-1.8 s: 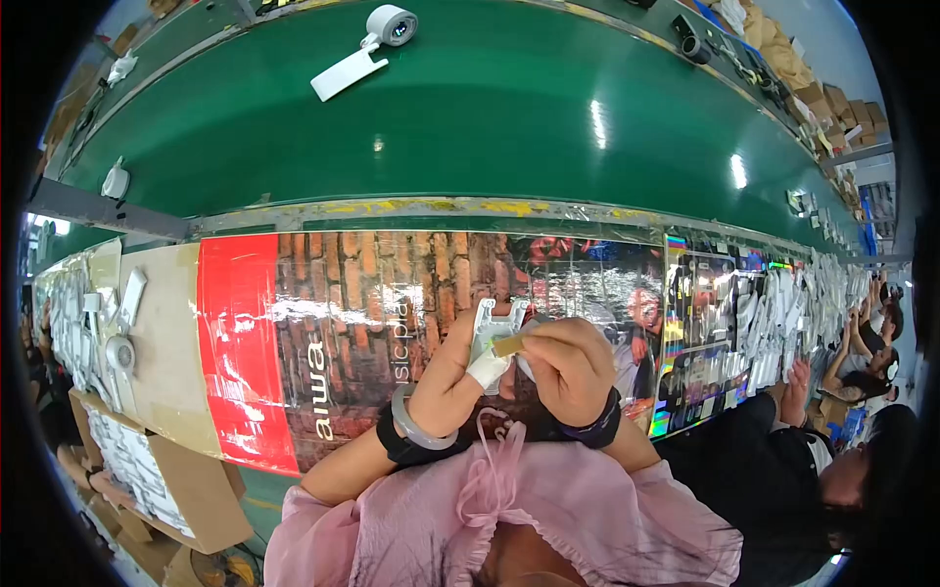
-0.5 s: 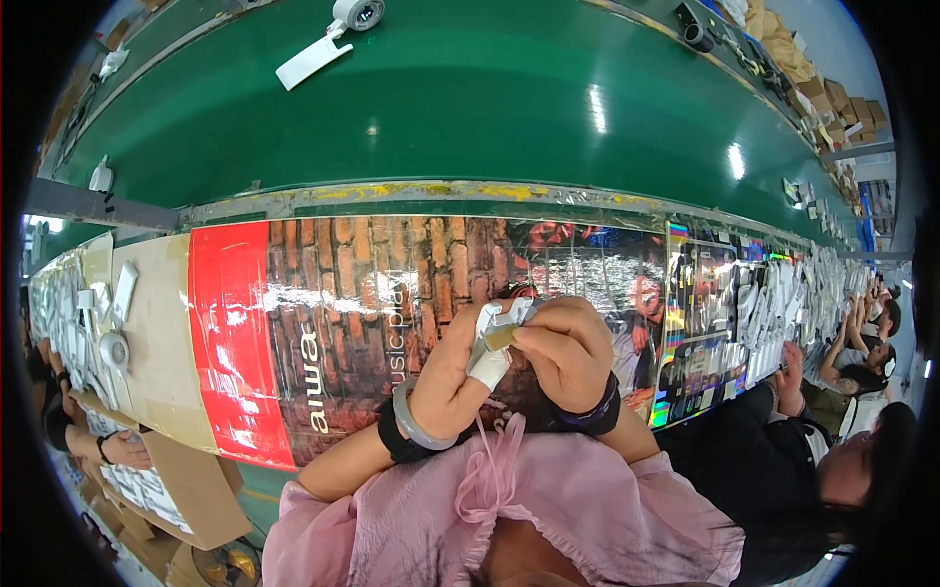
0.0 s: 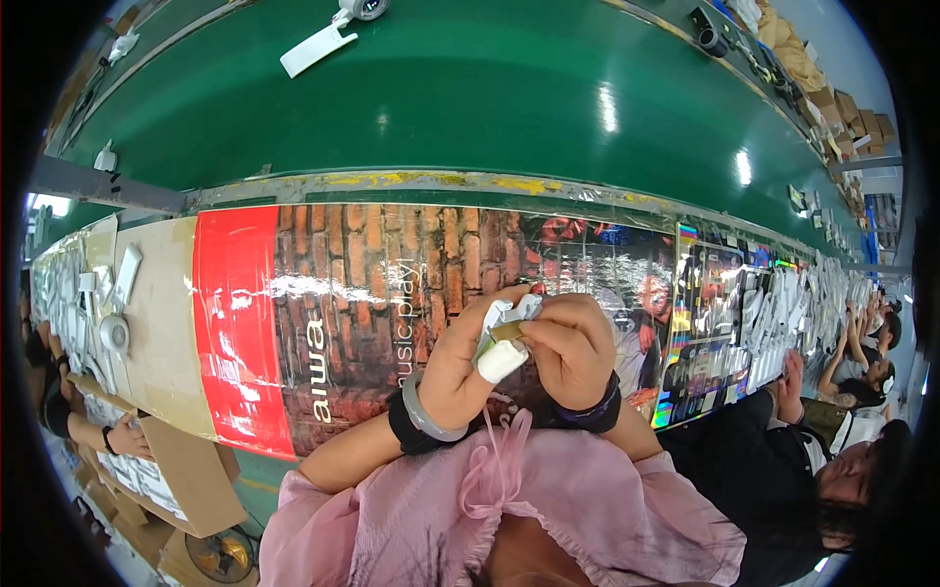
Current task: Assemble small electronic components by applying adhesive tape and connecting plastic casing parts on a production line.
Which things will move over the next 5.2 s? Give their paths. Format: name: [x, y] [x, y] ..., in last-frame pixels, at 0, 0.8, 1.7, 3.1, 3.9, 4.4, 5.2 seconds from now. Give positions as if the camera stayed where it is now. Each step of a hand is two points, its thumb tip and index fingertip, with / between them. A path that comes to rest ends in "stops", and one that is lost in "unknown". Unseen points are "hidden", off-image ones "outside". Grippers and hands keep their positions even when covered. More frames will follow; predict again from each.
white handheld fan assembly with green battery: [508, 317] [508, 312] [504, 128] [476, 69] stops
white handheld fan assembly with green battery: hidden hidden [847, 226] [815, 193] [673, 282] [549, 304] [531, 330]
left hand: [513, 352]/[515, 296] [503, 330]/[519, 309] [390, 248]/[427, 225] [426, 201]/[431, 210] [501, 235]/[546, 258] [500, 302]/[512, 298] [491, 298]/[517, 283]
right hand: [519, 337]/[524, 325] [521, 332]/[524, 323] [545, 145]/[573, 102] [757, 156]/[758, 152] [548, 330]/[542, 310] [526, 258]/[509, 230] [541, 326]/[556, 310]

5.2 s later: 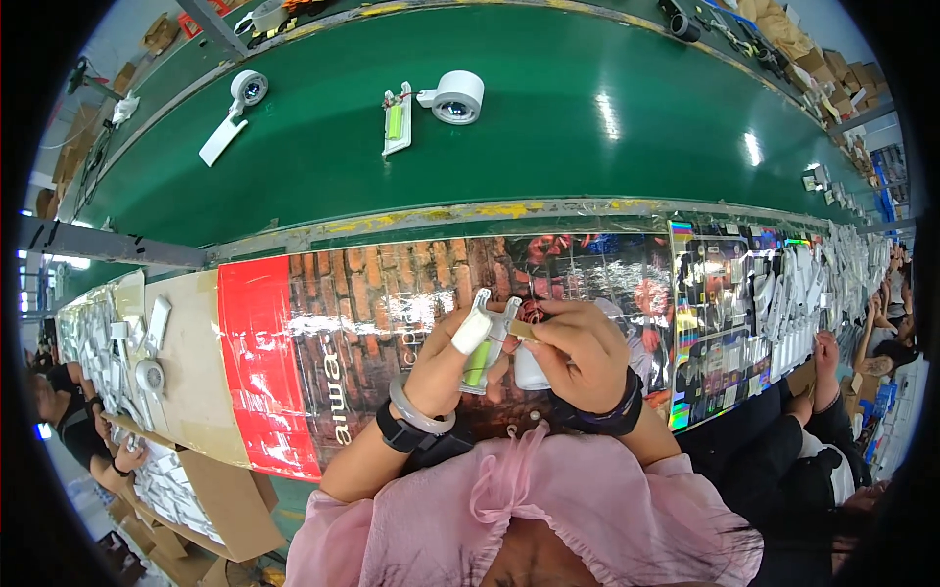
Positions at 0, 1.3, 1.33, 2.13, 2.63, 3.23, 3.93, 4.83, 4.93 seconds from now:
left hand: [480, 320]/[508, 303] [496, 367]/[509, 315] [496, 367]/[509, 315] [506, 370]/[509, 318] [507, 365]/[509, 328] [512, 359]/[513, 317] [514, 356]/[509, 304] [511, 359]/[514, 310] [517, 363]/[515, 306]
right hand: [529, 342]/[539, 325] [519, 357]/[516, 348] [518, 357]/[516, 348] [516, 358]/[517, 343] [513, 356]/[510, 343] [517, 357]/[515, 344] [512, 351]/[513, 341] [514, 355]/[513, 346] [517, 361]/[516, 349]

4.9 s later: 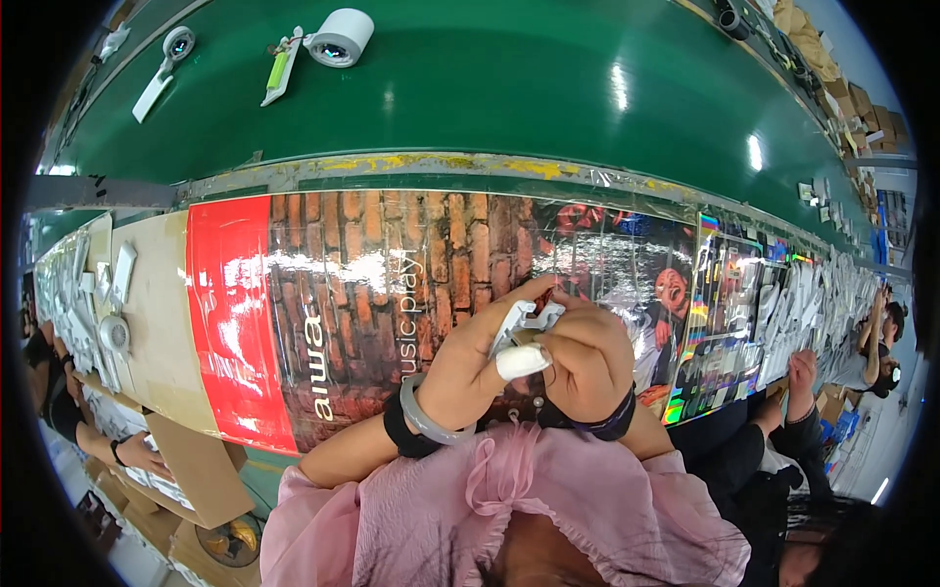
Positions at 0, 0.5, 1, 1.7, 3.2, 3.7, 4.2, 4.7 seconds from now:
white handheld fan assembly with green battery: [524, 321] [529, 341] [524, 337] [527, 337] [507, 334] [435, 260] [360, 46] [360, 46]
left hand: [538, 350]/[541, 282] [547, 378]/[536, 287] [544, 364]/[534, 283] [545, 363]/[543, 289] [506, 355]/[514, 308] [476, 242]/[480, 221] [371, 145]/[355, 127] [549, 248]/[544, 219]
right hand: [535, 345]/[540, 335] [545, 358]/[547, 355] [537, 351]/[544, 339] [539, 350]/[546, 339] [527, 369]/[539, 302] [582, 330]/[614, 267] [764, 166]/[767, 164] [767, 153]/[768, 154]

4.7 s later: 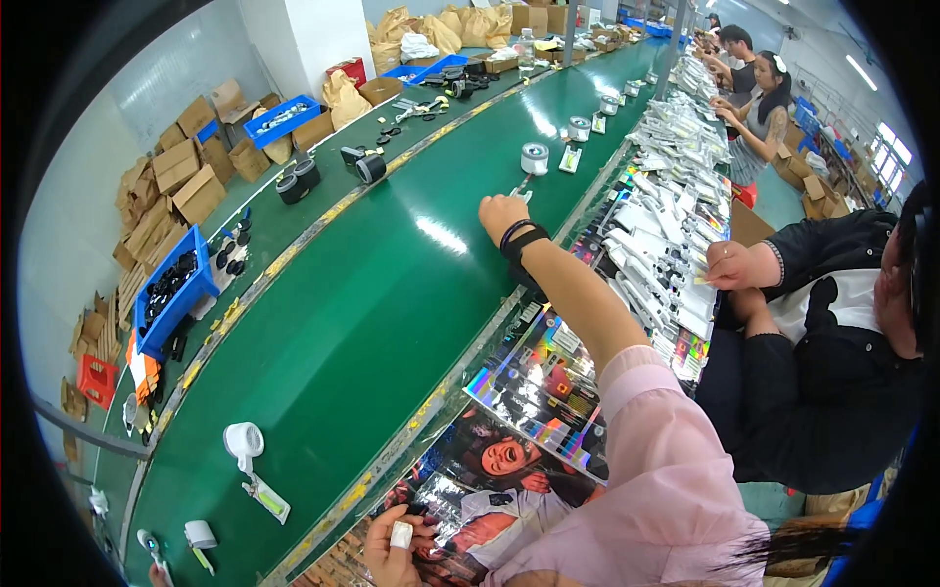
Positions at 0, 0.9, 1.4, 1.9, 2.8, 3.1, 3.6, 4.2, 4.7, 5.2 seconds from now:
white handheld fan assembly with green battery: [529, 173] [411, 464] [395, 545] [431, 570] [416, 561] [419, 560] [423, 562] [427, 564] stops
left hand: [403, 527]/[398, 504] [424, 477]/[437, 464] [420, 568]/[416, 540] [401, 569]/[411, 537] [416, 570]/[404, 545] [427, 578]/[409, 546] [435, 584]/[409, 553] outside/[411, 551] [436, 580]/[413, 547] [435, 575]/[421, 550]
right hand: [492, 212]/[494, 210] [464, 527]/[448, 526] [407, 531]/[395, 529] [432, 550]/[422, 550] [435, 565]/[420, 568] stops

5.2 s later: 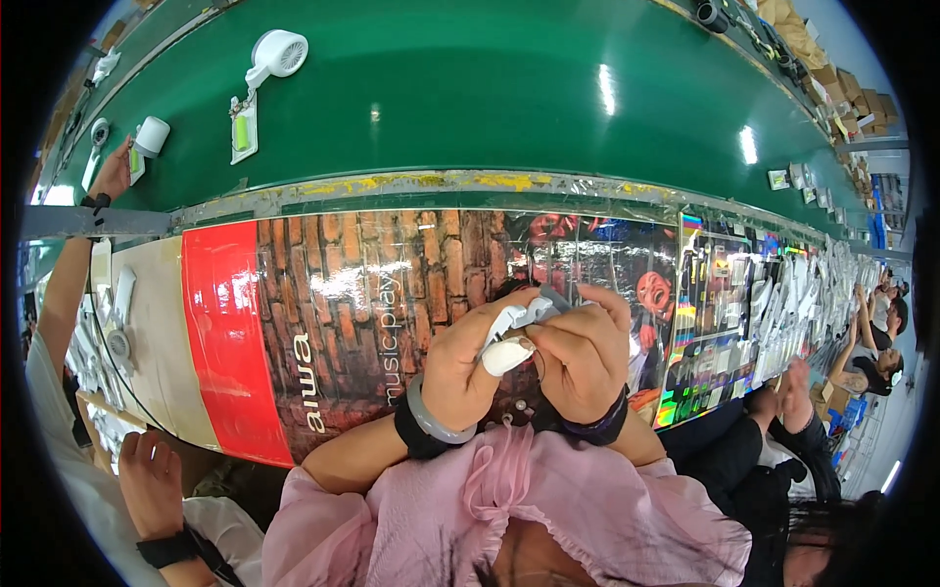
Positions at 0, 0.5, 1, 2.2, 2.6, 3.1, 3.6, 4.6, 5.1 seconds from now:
white handheld fan assembly with green battery: [521, 318] [529, 313] [518, 330] [537, 353] [530, 342] [511, 355] [498, 363] [461, 379] [506, 353]
left hand: [517, 342]/[523, 300] [531, 349]/[536, 291] [513, 343]/[518, 309] [540, 361]/[543, 332] [538, 355]/[538, 328] [461, 278]/[526, 296] [460, 288]/[525, 304] [418, 314]/[460, 304] [391, 291]/[459, 281]
right hand: [531, 336]/[535, 328] [534, 336]/[536, 326] [508, 355]/[522, 284] [521, 392]/[520, 318] [514, 380]/[516, 302] [570, 329]/[556, 276] [522, 363]/[515, 351] [516, 402]/[544, 391] [623, 294]/[619, 311]

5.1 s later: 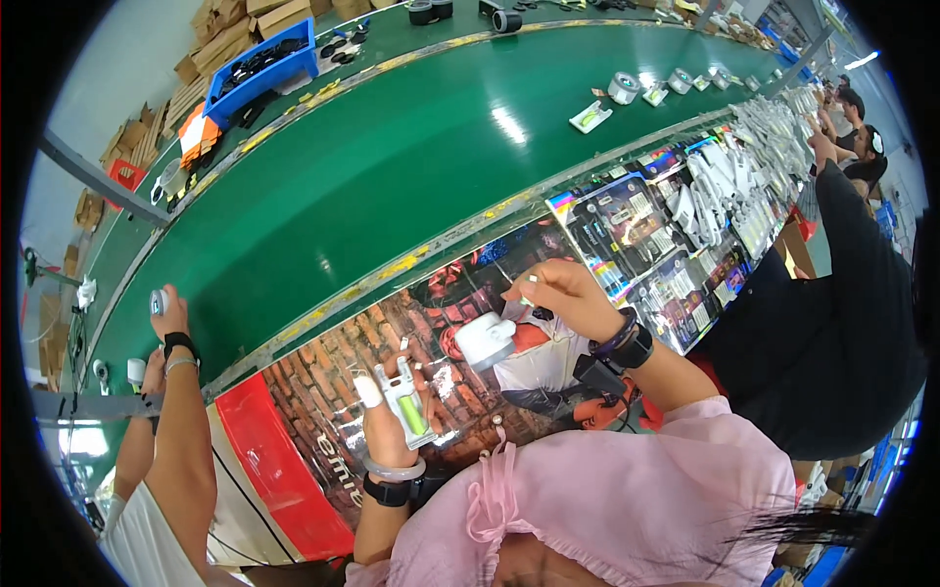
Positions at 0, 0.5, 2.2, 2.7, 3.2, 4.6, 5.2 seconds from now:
white handheld fan assembly with green battery: [441, 379] [449, 398] [737, 124] [739, 136] stops
white handheld fan assembly with green battery: [608, 101] [608, 101] [608, 101] [586, 107] [580, 122] [508, 366] [494, 375]
left hand: [356, 375]/[408, 349] [392, 362]/[451, 336] [372, 374]/[403, 378] [385, 369]/[420, 367] [386, 369]/[422, 363] [494, 416]/[476, 365] [466, 392]/[475, 379]
right hand: [519, 292]/[530, 306] [466, 401]/[466, 367] [735, 131]/[741, 131] [564, 117]/[560, 115] [553, 136]/[551, 132] [533, 403]/[517, 387] [509, 423]/[495, 409]

